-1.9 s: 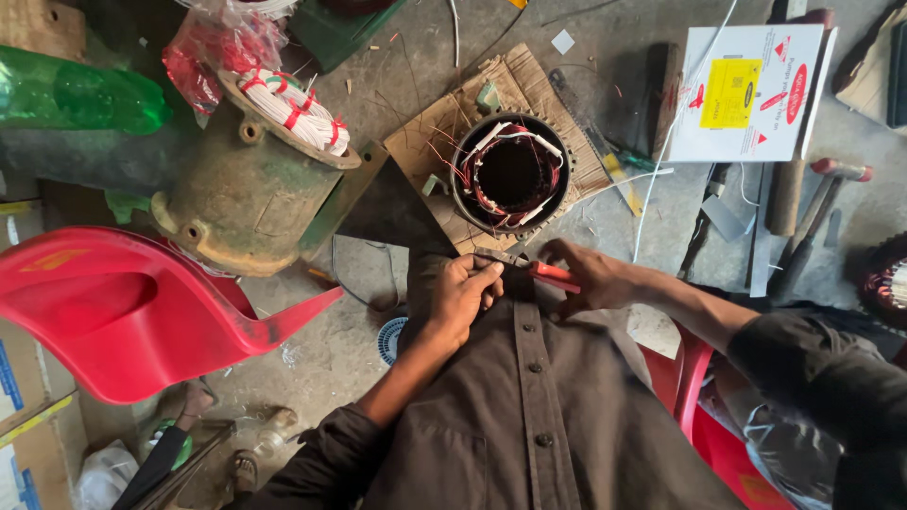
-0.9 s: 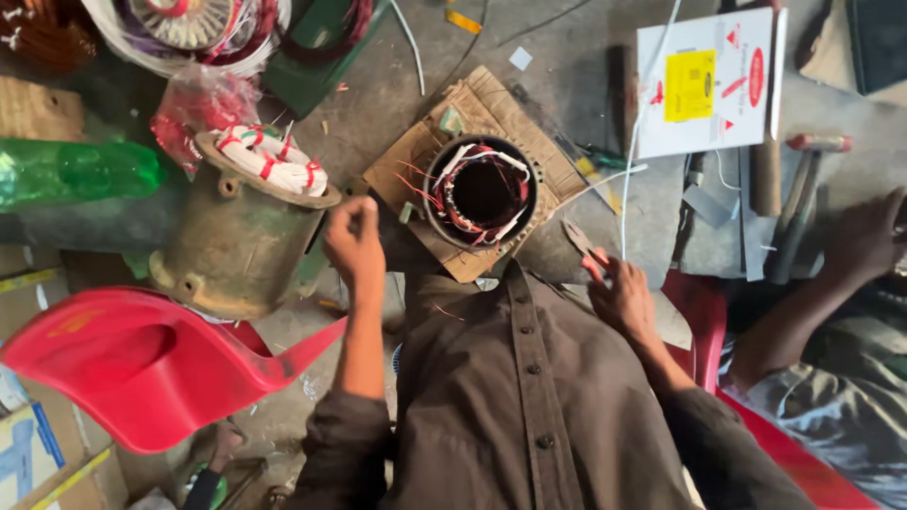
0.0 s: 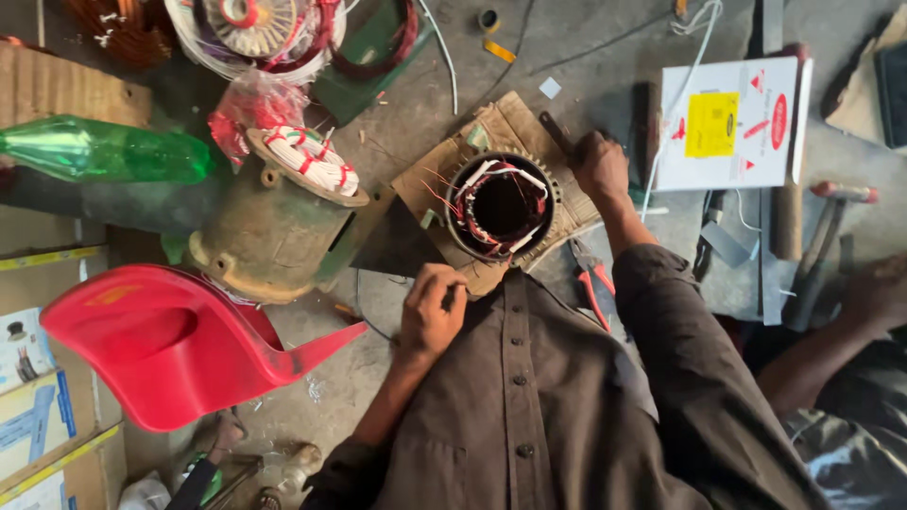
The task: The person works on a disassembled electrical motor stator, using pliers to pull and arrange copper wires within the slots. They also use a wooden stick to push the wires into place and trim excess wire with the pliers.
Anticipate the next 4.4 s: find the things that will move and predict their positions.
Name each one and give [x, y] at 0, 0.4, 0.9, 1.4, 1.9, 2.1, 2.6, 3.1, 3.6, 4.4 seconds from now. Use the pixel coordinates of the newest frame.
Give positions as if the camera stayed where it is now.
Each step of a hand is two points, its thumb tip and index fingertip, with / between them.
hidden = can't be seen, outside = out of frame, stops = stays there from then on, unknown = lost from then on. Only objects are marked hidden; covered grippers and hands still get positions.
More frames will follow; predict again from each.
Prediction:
hacksaw-blade scraper with yellow end: [584, 167] [771, 87] [589, 258] [585, 248] [595, 249] [595, 275] [601, 278] [629, 286] [583, 268] [627, 240]
left hand: [461, 279]/[459, 275] [480, 252]/[495, 243] [517, 240]/[522, 231] [514, 237]/[518, 228] [518, 238]/[509, 231] [521, 240]/[515, 232] [524, 241]/[520, 234] [526, 234]/[524, 229] [523, 232]/[524, 221] [528, 229]/[528, 221]
right hand: [554, 140]/[569, 127] [791, 65]/[777, 48] [533, 264]/[553, 243] [528, 250]/[549, 241] [529, 249]/[549, 240] [540, 258]/[560, 253] [544, 257]/[568, 260] [572, 268]/[574, 241] [537, 248]/[544, 231] [565, 255]/[559, 231]

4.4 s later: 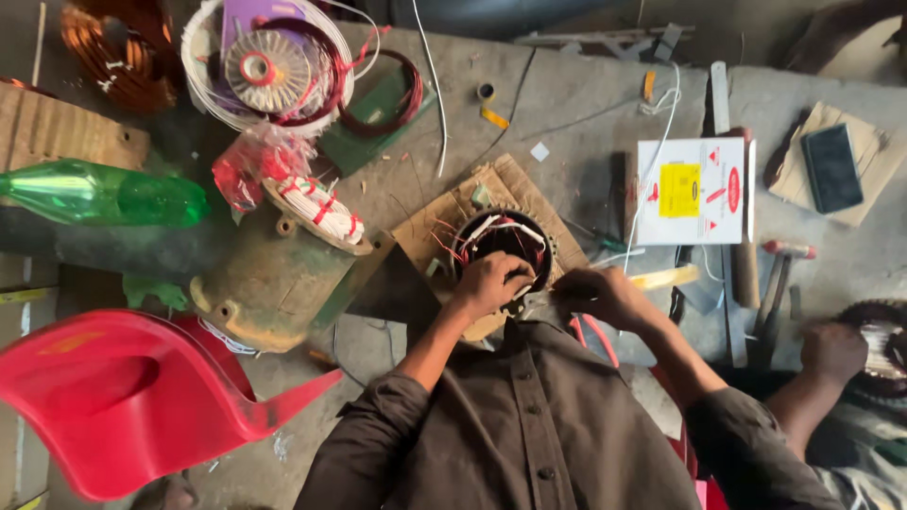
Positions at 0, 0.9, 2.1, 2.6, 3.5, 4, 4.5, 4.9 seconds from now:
hacksaw-blade scraper with yellow end: [612, 288] [614, 303] [606, 278] [598, 244] [636, 282] [580, 311] [615, 283] [628, 276]
right hand: [566, 302]/[559, 280] [567, 290]/[572, 277] [568, 297]/[556, 276] [568, 280]/[562, 260] [573, 305]/[576, 289] [542, 294]/[566, 299] [553, 309]/[551, 278] [571, 316]/[566, 289]

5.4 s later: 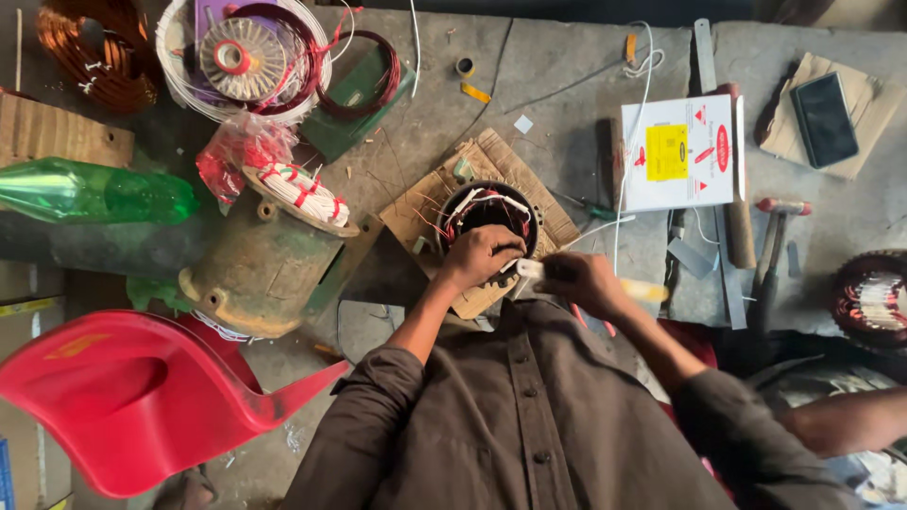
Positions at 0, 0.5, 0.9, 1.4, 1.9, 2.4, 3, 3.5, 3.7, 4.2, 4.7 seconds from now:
hacksaw-blade scraper with yellow end: [592, 280] [595, 283] [614, 259] [583, 293] [612, 180] [596, 221] [588, 230] [562, 283] [618, 277] [632, 231] [589, 306]
right hand: [543, 286]/[545, 261] [545, 288]/[550, 257] [582, 247]/[583, 253] [547, 251]/[559, 277] [559, 243]/[562, 225] [542, 260]/[536, 236] [537, 268]/[533, 243] [524, 273]/[534, 254] [567, 287]/[567, 269] [565, 289]/[549, 273] [539, 296]/[549, 266]

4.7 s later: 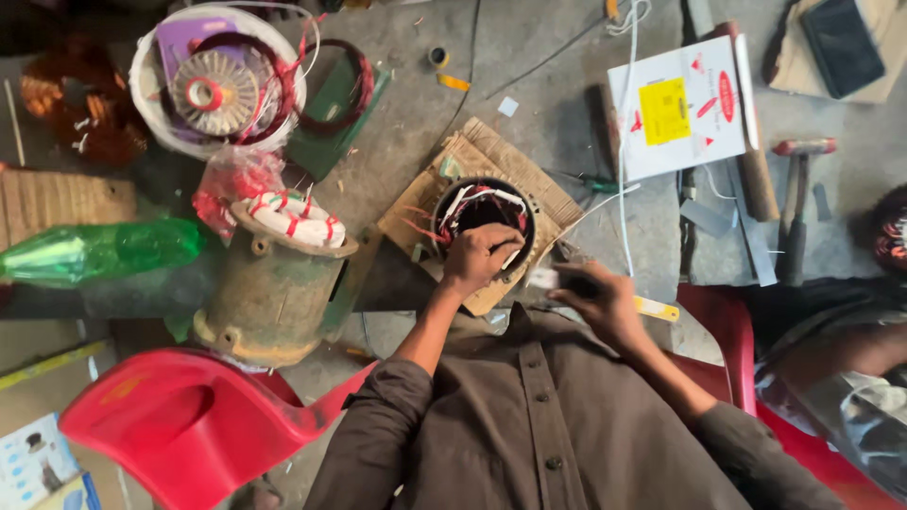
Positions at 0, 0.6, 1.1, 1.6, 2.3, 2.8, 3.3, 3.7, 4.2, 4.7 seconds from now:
hacksaw-blade scraper with yellow end: [602, 295] [557, 267] [568, 264] [595, 209] [608, 234] [564, 286] [581, 233] [606, 190] [640, 283] [658, 274]
left hand: [518, 245]/[517, 238] [517, 245]/[516, 238] [517, 244]/[517, 237] [518, 245]/[520, 238] [518, 246]/[521, 236] [519, 243]/[519, 235] [518, 243]/[520, 233] [520, 244]/[525, 233] [522, 240]/[522, 233] [474, 249]/[481, 236]
right hand: [549, 291]/[555, 258] [522, 247]/[546, 250] [527, 253]/[550, 248] [547, 253]/[551, 241] [545, 261]/[552, 240] [526, 240]/[547, 246] [537, 265]/[530, 240] [554, 263]/[539, 244] [568, 282]/[568, 254] [621, 269]/[625, 248]

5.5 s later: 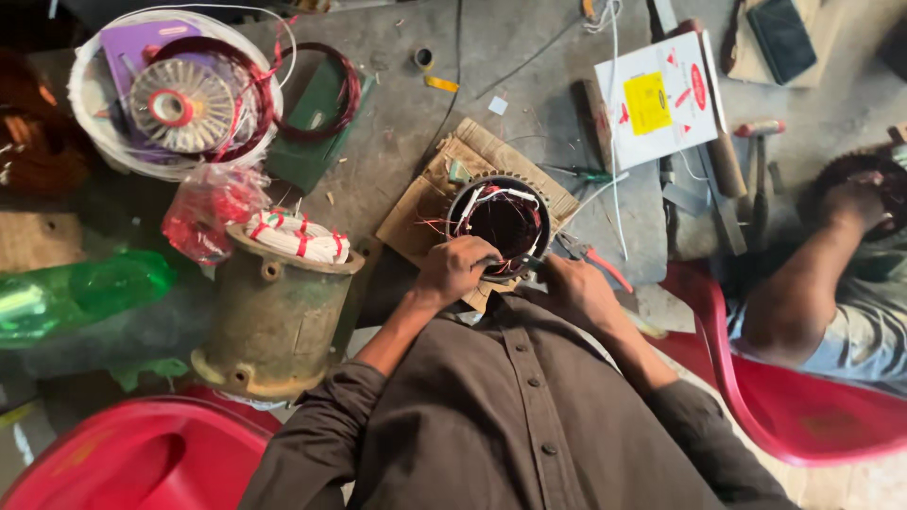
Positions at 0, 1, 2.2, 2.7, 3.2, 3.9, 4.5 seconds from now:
hacksaw-blade scraper with yellow end: [587, 293] [569, 283] [568, 332] [569, 299] [566, 307] [572, 280] [572, 284]
right hand: [529, 290]/[546, 273] [521, 297]/[543, 280] [541, 314]/[548, 305] [534, 284]/[544, 274] [535, 288]/[544, 275] [533, 294]/[525, 262] [536, 287]/[535, 271]

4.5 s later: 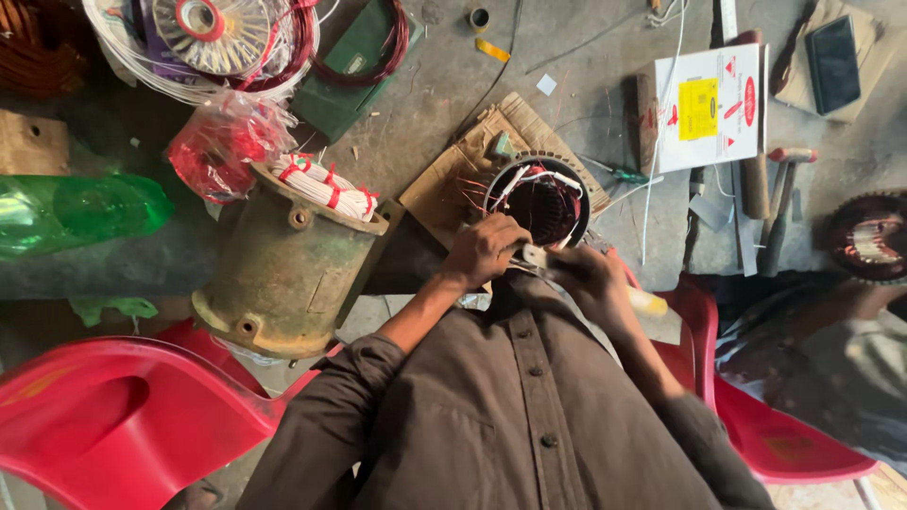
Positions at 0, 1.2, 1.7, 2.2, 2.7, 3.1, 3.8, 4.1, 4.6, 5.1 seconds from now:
hacksaw-blade scraper with yellow end: [595, 280] [613, 289] [577, 311] [585, 287] [585, 284] [586, 286] [605, 314] [579, 264] [621, 312] [634, 302]
right hand: [557, 279]/[559, 262] [545, 272]/[542, 248] [532, 274]/[537, 256] [552, 262]/[566, 261] [557, 252]/[564, 254] [559, 264]/[560, 250] [558, 299]/[558, 274] [528, 276]/[528, 246] [555, 286]/[563, 271] [551, 291]/[562, 284]

